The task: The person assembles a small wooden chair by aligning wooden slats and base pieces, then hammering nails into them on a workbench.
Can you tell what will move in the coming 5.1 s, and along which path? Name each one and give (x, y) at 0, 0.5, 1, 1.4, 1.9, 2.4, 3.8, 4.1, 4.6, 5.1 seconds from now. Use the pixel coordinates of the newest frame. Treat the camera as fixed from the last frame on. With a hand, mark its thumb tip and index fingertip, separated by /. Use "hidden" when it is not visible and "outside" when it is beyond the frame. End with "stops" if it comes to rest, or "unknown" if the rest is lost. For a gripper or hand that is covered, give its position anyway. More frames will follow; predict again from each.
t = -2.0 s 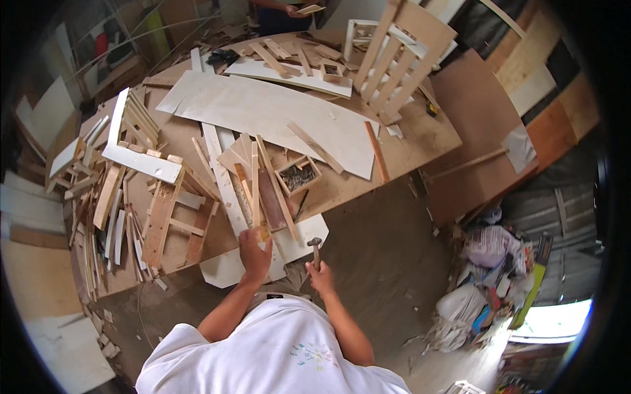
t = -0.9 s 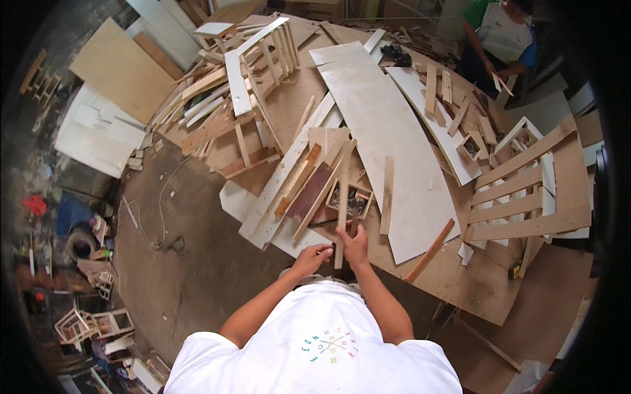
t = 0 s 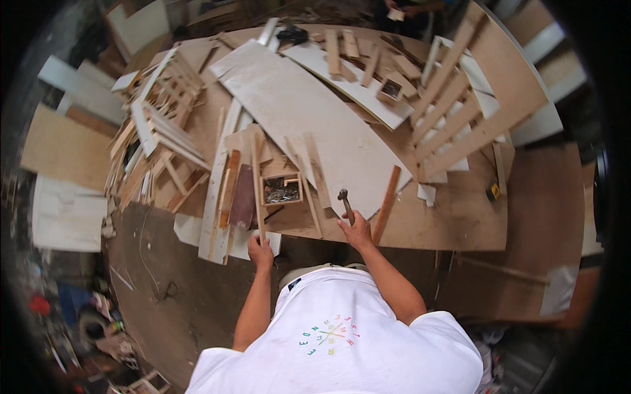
hammer with wooden handle: (347, 206) (383, 213) (357, 214) (304, 217) (207, 250) (165, 243) (123, 176) (111, 177) (149, 198) (162, 188)
long thin wooden slat: (257, 187) (327, 180) (344, 180) stops
short flat wooden slat: hidden hidden hidden hidden hidden hidden (139, 173) (118, 170) (146, 151) (151, 154)
left hand: (266, 240)/(259, 237) (298, 235)/(298, 234) (324, 229)/(319, 216) (281, 252)/(281, 244) (194, 265)/(196, 258) (162, 266)/(164, 261) (122, 184)/(123, 179) (100, 161)/(107, 160) (130, 127)/(136, 129) (134, 130)/(138, 128)
right hand: (339, 221)/(346, 217) (370, 222)/(378, 224) (352, 229)/(357, 228) (296, 227)/(305, 226) (209, 264)/(217, 263) (165, 257)/(173, 253) (126, 179)/(126, 176) (113, 185)/(110, 184) (146, 187)/(149, 200) (155, 181)/(154, 195)

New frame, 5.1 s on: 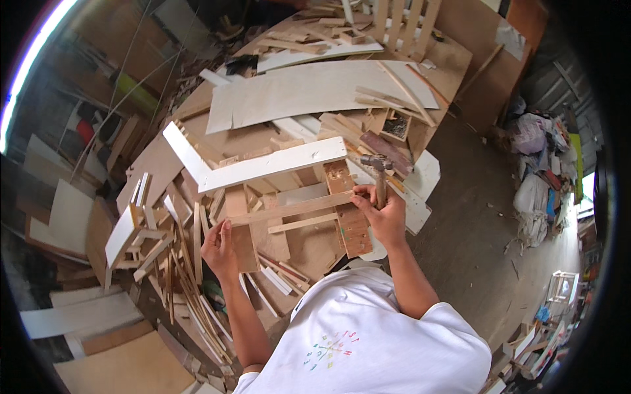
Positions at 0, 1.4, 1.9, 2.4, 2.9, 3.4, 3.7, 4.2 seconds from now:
hammer with wooden handle: (381, 178) (386, 194) (384, 190) (384, 191) (390, 180) (370, 167) (361, 182) (357, 161)
short flat wooden slat: (291, 209) (294, 213) (294, 214) (293, 213) (241, 228) (220, 265) hidden hidden
left hand: (226, 223)/(225, 220) (230, 230)/(230, 227) (229, 231)/(229, 228) (230, 230)/(231, 228) (181, 251)/(186, 239) (182, 230)/(190, 236) (236, 226)/(235, 236) (234, 200)/(236, 197)
right hand: (355, 198)/(375, 204) (358, 202)/(369, 210) (357, 202)/(366, 208) (358, 201)/(363, 206) (367, 191)/(373, 195) (352, 183)/(357, 181) (347, 204)/(349, 188) (336, 184)/(346, 178)

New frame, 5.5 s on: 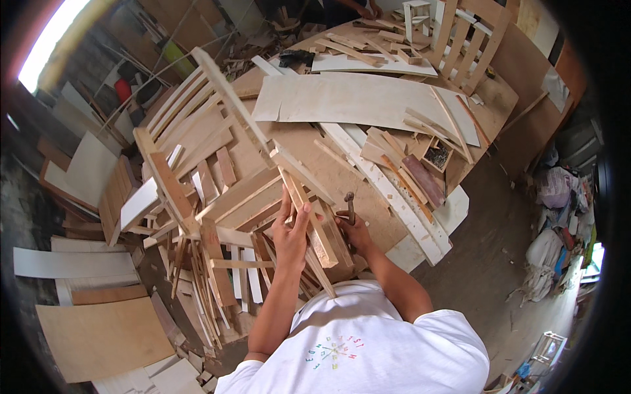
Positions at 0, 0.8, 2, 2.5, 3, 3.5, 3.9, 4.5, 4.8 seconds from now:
hammer with wooden handle: (351, 210) (375, 158) (382, 194) (366, 188) (367, 207) (368, 224) (373, 219) (387, 183) (370, 185)
small wooden chair frame with white sides: (246, 187) (279, 184) (301, 186) (280, 191) (308, 195) (322, 206) (325, 203) (309, 204) (293, 210)
left hand: (307, 205)/(288, 185) (341, 177)/(332, 174) (268, 271)/(265, 272) (251, 269)/(241, 280) (290, 267)/(268, 279) (304, 298)/(297, 299) (307, 294)/(302, 289) (301, 288)/(290, 260) (293, 294)/(277, 268)
right hand: (337, 218)/(336, 216) (352, 178)/(362, 167) (371, 218)/(372, 195) (359, 204)/(356, 193) (365, 215)/(366, 205) (367, 224)/(372, 207) (370, 226)/(374, 213) (376, 214)/(380, 183) (360, 217)/(356, 191)

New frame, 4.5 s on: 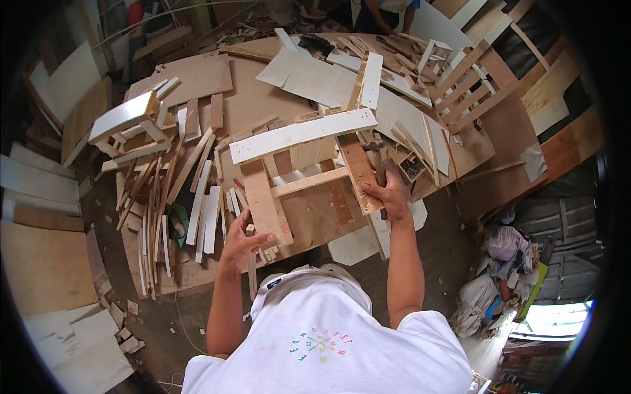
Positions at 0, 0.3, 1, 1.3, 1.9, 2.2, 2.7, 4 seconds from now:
hammer with wooden handle: (378, 163) (360, 161) (358, 161) (336, 224) (330, 209) (327, 202) (325, 198) hidden
small wooden chair frame with white sides: (306, 158) (288, 159) (282, 160) stops
short flat wooden slat: (252, 274) (252, 274) (240, 276) (285, 251) (289, 218) (290, 219) (288, 215) hidden
left hand: (274, 236)/(266, 209) (265, 240)/(252, 212) (197, 237)/(207, 243) (208, 261)/(212, 261) (253, 236)/(250, 235) (258, 238)/(254, 236) (246, 229)/(249, 228) (246, 231)/(238, 230)
right hand: (364, 183)/(368, 163) (347, 183)/(344, 164) (351, 172)/(344, 170) (331, 228)/(329, 229) (322, 204)/(324, 198) (317, 206)/(324, 199) (317, 203)/(321, 199) (326, 194)/(326, 188)

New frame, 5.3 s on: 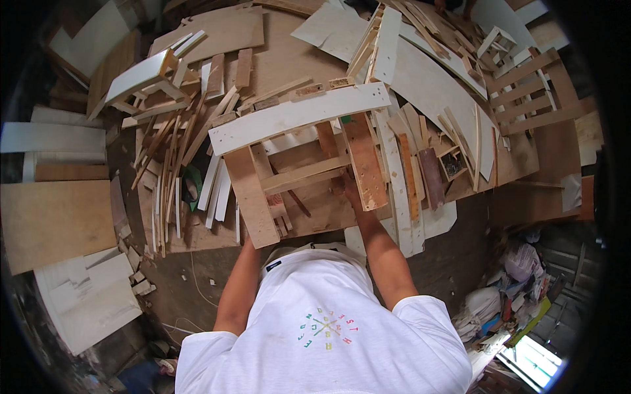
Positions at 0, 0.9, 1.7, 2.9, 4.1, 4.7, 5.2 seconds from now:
hammer with wooden handle: hidden hidden hidden hidden hidden (361, 158) (341, 115)
small wooden chair frame with white sides: (301, 141) (301, 141) (301, 141) (301, 141) (305, 129) (281, 112) (258, 121)
short flat wooden slat: (306, 181) (313, 176) hidden hidden hidden (318, 222) (318, 222)
left hand: (279, 201)/(261, 188) (287, 216)/(270, 184) (279, 211)/(261, 186) (255, 193)/(258, 196) (263, 178)/(263, 175) (265, 183)/(261, 184) (266, 185)/(274, 190)
right hand: (343, 170)/(355, 161) (346, 166)/(357, 160) (346, 172)/(361, 165) (343, 168)/(357, 161) (339, 171)/(351, 163) (344, 176)/(354, 166) (332, 133)/(343, 133)

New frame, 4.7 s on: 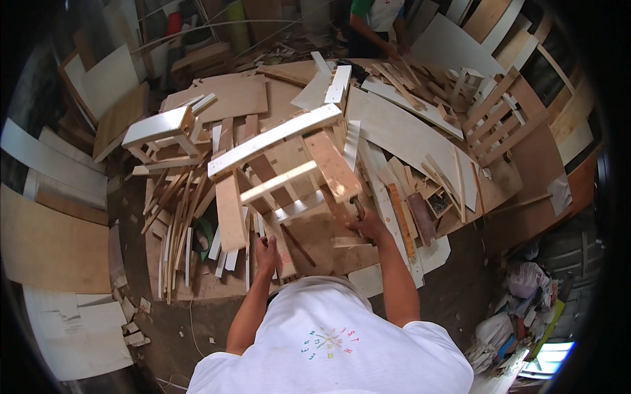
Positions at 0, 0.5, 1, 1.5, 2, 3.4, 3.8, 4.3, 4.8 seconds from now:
hammer with wooden handle: (359, 209) (341, 170) (313, 145) (319, 256) (270, 262) (279, 251) (294, 259) (287, 259) (285, 257)
small wooden chair frame with white sides: (291, 169) (273, 176) (256, 173) (244, 172) (262, 176) (272, 173) stops
left hand: (272, 236)/(268, 238) (275, 237)/(282, 242) (254, 231)/(269, 227) (178, 187)/(178, 179) (209, 169)/(211, 173) (220, 171)/(219, 177) stops
right hand: (345, 226)/(353, 217) (335, 185)/(343, 185) (308, 154)/(313, 161) (316, 267)/(314, 260) (259, 278)/(265, 280) (271, 271)/(280, 279) (281, 272)/(282, 279) stops

